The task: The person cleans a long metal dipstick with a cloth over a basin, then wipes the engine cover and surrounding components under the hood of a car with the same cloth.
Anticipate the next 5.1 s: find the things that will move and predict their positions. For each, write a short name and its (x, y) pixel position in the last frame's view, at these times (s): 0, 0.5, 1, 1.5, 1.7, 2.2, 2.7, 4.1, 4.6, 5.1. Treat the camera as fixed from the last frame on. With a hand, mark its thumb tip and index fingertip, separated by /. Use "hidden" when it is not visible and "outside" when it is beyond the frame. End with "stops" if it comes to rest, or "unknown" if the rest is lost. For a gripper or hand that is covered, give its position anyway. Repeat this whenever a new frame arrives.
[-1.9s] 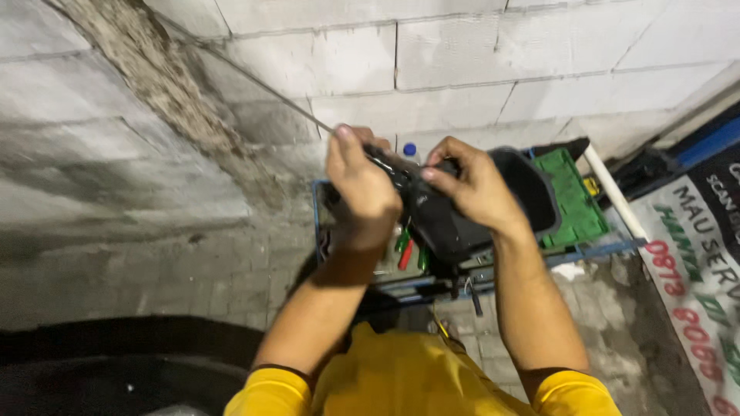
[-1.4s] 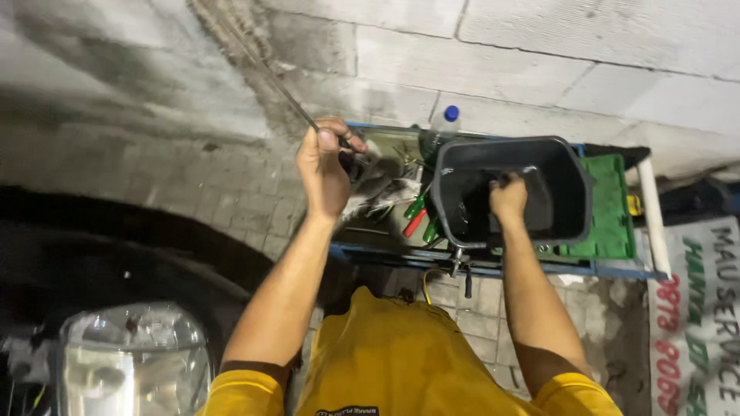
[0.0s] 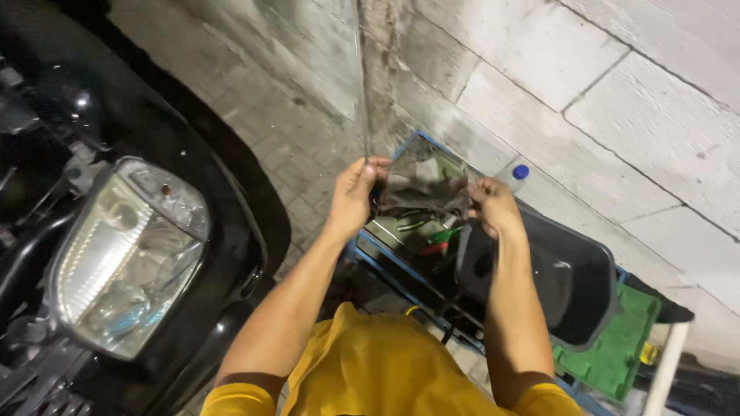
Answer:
long metal dipstick with black handle: (365, 121) (453, 99) (494, 87) (492, 30) (357, 197) (271, 167) (232, 197) (197, 131) (216, 165) (237, 180)
dirty white cloth: (434, 196) (471, 194) (445, 186) (340, 230) (220, 313) (232, 16) (112, 26) outside outside outside
left hand: (371, 163)/(387, 161) (466, 199)/(458, 167) (450, 205)/(451, 205) (388, 208)/(388, 209) (355, 207)/(364, 191) (200, 347)/(217, 359) (149, 395)/(176, 370) (195, 172)/(205, 167) (214, 184)/(224, 181) (233, 216)/(247, 215)
right hand: (469, 187)/(470, 192) (499, 171)/(498, 174) (439, 174)/(446, 172) (386, 177)/(390, 195) (357, 140)/(351, 154) outside outside outside (183, 77)/(188, 57) outside

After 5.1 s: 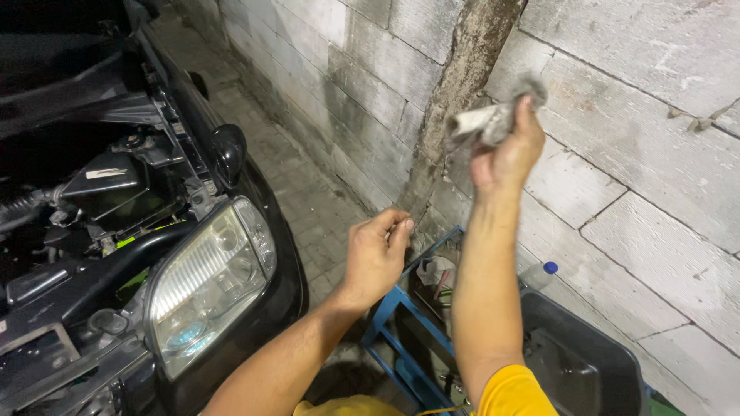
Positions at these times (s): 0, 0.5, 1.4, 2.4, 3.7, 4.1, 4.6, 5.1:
long metal dipstick with black handle: (416, 199) (409, 213) (409, 196) (373, 180) (439, 190) (375, 220) (376, 204) (365, 199)
dirty white cloth: (493, 120) (433, 171) (425, 165) (367, 171) (335, 293) (348, 289) (332, 267) (327, 250)
left hand: (405, 221)/(413, 223) (415, 219)/(424, 226) (410, 201)/(418, 205) (366, 162)/(357, 142) (335, 291)/(339, 290) (353, 285)/(356, 279) (325, 255)/(337, 278) (322, 244)/(332, 231)
right hand: (531, 92)/(518, 101) (457, 152)/(441, 147) (437, 141)/(440, 141) (369, 186)/(360, 194) (524, 94)/(510, 79) (426, 137)/(405, 145) (430, 122)/(416, 130) (396, 108)/(382, 124)

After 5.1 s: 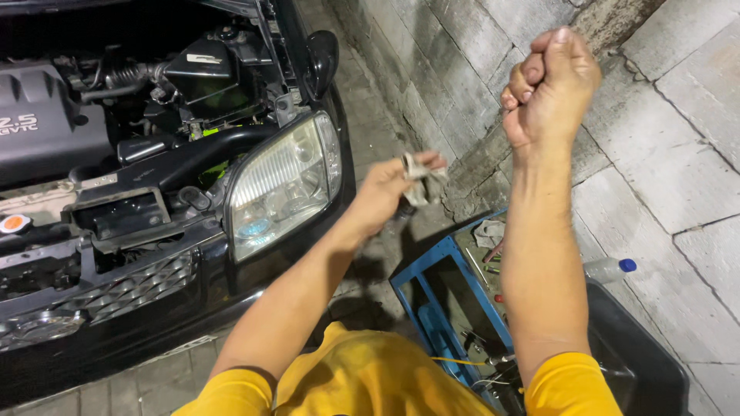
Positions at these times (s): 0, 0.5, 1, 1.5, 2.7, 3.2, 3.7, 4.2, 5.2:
long metal dipstick with black handle: (486, 134) (463, 139) (468, 145) (441, 93) (489, 85) (515, 89) (526, 93) (523, 92) (507, 140)
dirty white cloth: (422, 180) (416, 138) (431, 238) (441, 163) (487, 204) (486, 199) (493, 208) (494, 221) (485, 236)
left hand: (418, 172)/(432, 162) (396, 106)/(411, 86) (430, 178)/(450, 165) (432, 123)/(446, 128) (491, 120)/(507, 109) (499, 123)/(523, 112) (506, 127)/(536, 117) (505, 128)/(537, 117) (508, 146)/(510, 175)
right hand: (564, 31)/(541, 48) (517, 43)/(499, 62) (535, 49)/(516, 60) (445, 170)/(456, 151) (513, 172)/(504, 175) (493, 185)/(485, 190) (495, 187)/(484, 196) (483, 207)/(483, 210) (506, 195)/(487, 205)

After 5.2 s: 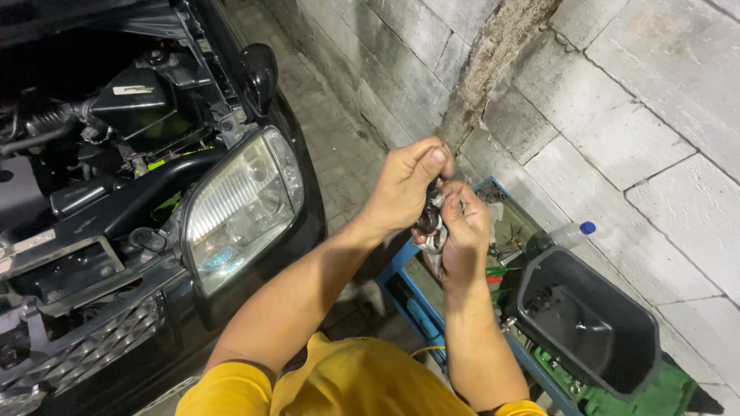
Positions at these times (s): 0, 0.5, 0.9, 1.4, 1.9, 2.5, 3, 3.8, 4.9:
long metal dipstick with black handle: (442, 139) (447, 130) (455, 109) (454, 116) (458, 95) (447, 93) (459, 98) (449, 153) (455, 140)
dirty white cloth: (437, 237) (457, 211) (454, 217) (454, 228) (477, 216) (492, 206) (458, 228) (448, 221) (458, 225)
left hand: (443, 144)/(451, 172) (449, 140)/(455, 169) (448, 134)/(455, 166) (458, 126)/(468, 157) (463, 126)/(469, 153) (458, 130)/(465, 157) (453, 130)/(459, 149) (458, 140)/(472, 145) (467, 136)/(474, 128)
right hand: (450, 193)/(435, 205) (450, 194)/(442, 202) (453, 198)/(440, 199) (437, 223)/(437, 208) (504, 208)/(476, 194) (501, 190)/(507, 175) (463, 214)/(456, 201) (439, 211)/(441, 199) (444, 230)/(444, 218)

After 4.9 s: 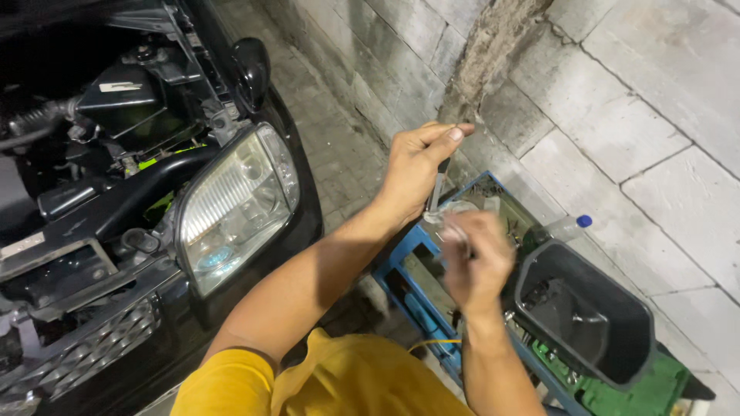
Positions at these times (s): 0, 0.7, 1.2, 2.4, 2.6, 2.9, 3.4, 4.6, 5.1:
long metal dipstick with black handle: (451, 136) (462, 123) (461, 134) (491, 120) (465, 105) (477, 113) (461, 132) (461, 147) (461, 150)
dirty white cloth: (456, 223) (463, 212) (468, 212) (480, 203) (465, 206) (470, 195) (443, 233) (475, 191) (469, 214)
left hand: (463, 132)/(470, 124) (464, 142)/(471, 130) (469, 144)/(473, 134) (481, 154)/(486, 162) (466, 142)/(476, 146) (477, 138)/(489, 142) (466, 150)/(475, 154) (465, 174)/(475, 155) (477, 168)/(485, 183)
right hand: (442, 228)/(442, 216) (461, 210)/(465, 200) (472, 209)/(479, 200) (471, 193)/(466, 192) (465, 209)/(465, 208) (464, 214)/(486, 193) (448, 223)/(448, 210) (533, 195)/(501, 164) (559, 223)/(537, 153)

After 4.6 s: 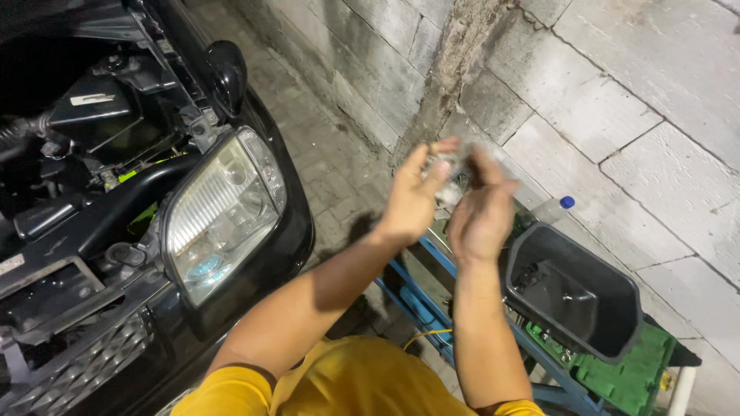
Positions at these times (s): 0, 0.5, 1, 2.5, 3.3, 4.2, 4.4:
long metal dipstick with black handle: (439, 136) (439, 139) (435, 124) (408, 126) (397, 165) (344, 202) (376, 173)
dirty white cloth: (456, 179) (452, 202) (452, 192) (421, 180) (376, 82) (110, 150) outside
left hand: (446, 163)/(454, 144) (456, 156)/(465, 170) (451, 140)/(460, 126) (418, 149)/(443, 141) (352, 55)/(380, 57) (71, 142)/(101, 137) outside
right hand: (511, 178)/(478, 151) (537, 204)/(512, 137) (505, 228)/(477, 157) (459, 218)/(470, 165) (458, 285)/(452, 296) (503, 249)/(505, 240) (515, 214)/(518, 208)

